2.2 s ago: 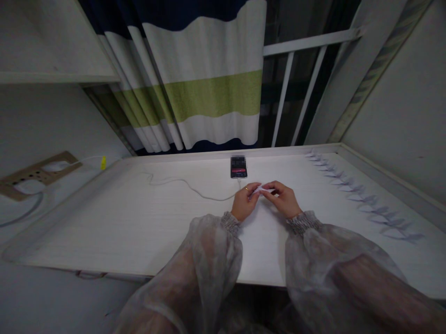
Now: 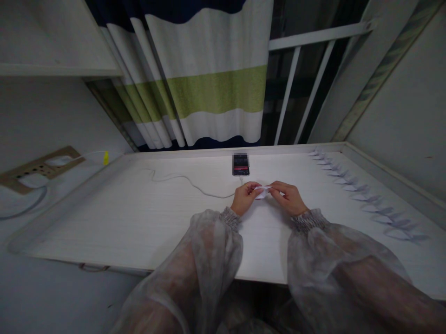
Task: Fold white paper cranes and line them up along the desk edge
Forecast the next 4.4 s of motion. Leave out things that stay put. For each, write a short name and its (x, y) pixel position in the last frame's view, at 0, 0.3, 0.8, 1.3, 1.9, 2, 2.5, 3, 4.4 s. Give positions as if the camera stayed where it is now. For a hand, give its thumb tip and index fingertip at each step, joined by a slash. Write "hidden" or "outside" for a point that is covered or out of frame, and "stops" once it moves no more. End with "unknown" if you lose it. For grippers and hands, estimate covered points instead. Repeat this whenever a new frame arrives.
right hand: (269, 190)/(261, 191) (269, 188)/(263, 189) (268, 187)/(265, 192) (265, 190)/(264, 191) (268, 186)/(268, 197) (268, 186)/(268, 197) (270, 185)/(272, 192) (271, 186)/(272, 193) (269, 187)/(270, 189)

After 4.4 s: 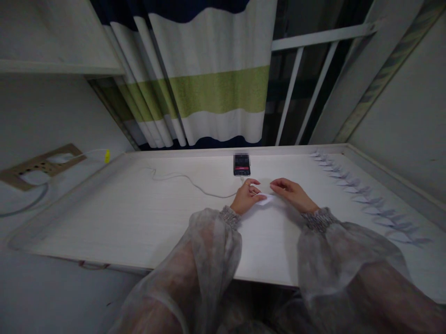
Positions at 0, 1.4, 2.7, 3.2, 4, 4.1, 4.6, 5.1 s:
folded white origami paper: (266, 198) (263, 204) (264, 205) (264, 207) (267, 208) (268, 207) (269, 206) (265, 209)
left hand: (266, 198)/(258, 185) (255, 201)/(251, 198) (258, 209)/(261, 204) (266, 224)/(265, 207) stops
right hand: (270, 188)/(271, 190) (269, 200)/(269, 202) (269, 201)/(267, 204) (271, 204)/(262, 202) (289, 210)/(272, 204) (291, 211)/(273, 205) (289, 210)/(275, 201) (274, 221)/(263, 211)

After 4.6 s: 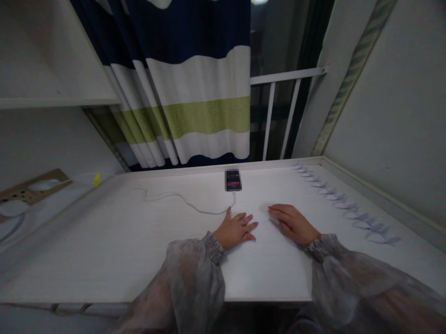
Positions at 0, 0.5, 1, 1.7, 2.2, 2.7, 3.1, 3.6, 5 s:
folded white origami paper: (260, 220) (257, 224) (254, 221) (261, 222) (263, 220) (257, 216) (250, 219) stops
left hand: (256, 239)/(260, 225) (256, 237)/(259, 224) (244, 229)/(249, 223) (262, 233)/(263, 217) (262, 236)/(264, 218) (255, 222)/(255, 221) (247, 217)/(248, 217) (250, 221)/(251, 220) (251, 224)/(250, 219)
right hand: (278, 222)/(266, 215) (265, 235)/(255, 226) (269, 234)/(259, 225) (270, 230)/(261, 227) (275, 233)/(264, 224) (264, 223)/(261, 223) (252, 227)/(253, 223) (253, 226)/(254, 225) (255, 228)/(255, 228)

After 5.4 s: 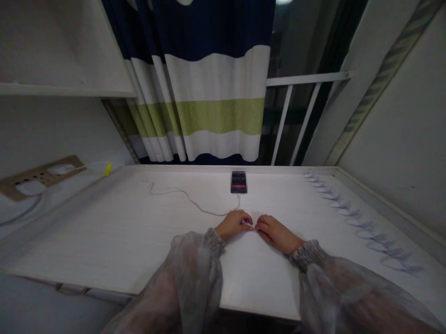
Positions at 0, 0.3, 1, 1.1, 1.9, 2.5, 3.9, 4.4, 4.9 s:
right hand: (258, 231)/(255, 233) (258, 230)/(256, 233) (260, 228)/(258, 232) (260, 227)/(258, 231) (260, 227)/(260, 230) (260, 227)/(260, 230) (261, 229)/(262, 224) stops

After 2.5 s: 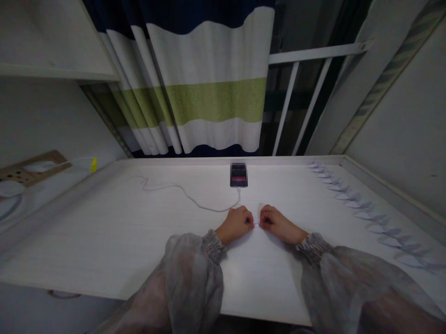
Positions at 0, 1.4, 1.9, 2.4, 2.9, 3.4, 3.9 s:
left hand: (252, 225)/(253, 226) (252, 227)/(252, 218) (251, 229)/(250, 216) unknown

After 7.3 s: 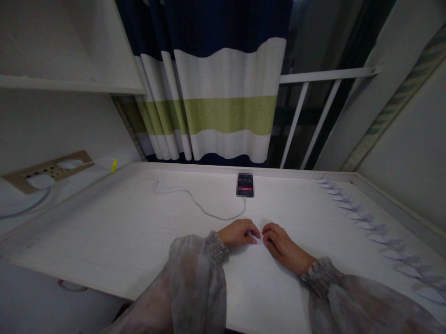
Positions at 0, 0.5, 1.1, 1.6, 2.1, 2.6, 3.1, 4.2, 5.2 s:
left hand: (257, 243)/(261, 240) (257, 242)/(259, 243) (259, 243)/(257, 243) (259, 244)/(256, 239) (259, 245)/(256, 239) (256, 246)/(256, 238) (267, 248)/(259, 238) (253, 246)/(255, 237) (253, 246)/(255, 238)
right hand: (266, 241)/(264, 245) (266, 240)/(266, 245) (266, 241)/(266, 245) (266, 241)/(267, 244) (268, 242)/(268, 242) (272, 244)/(269, 236) (270, 244)/(268, 237) (262, 242)/(257, 244) (269, 243)/(266, 248)

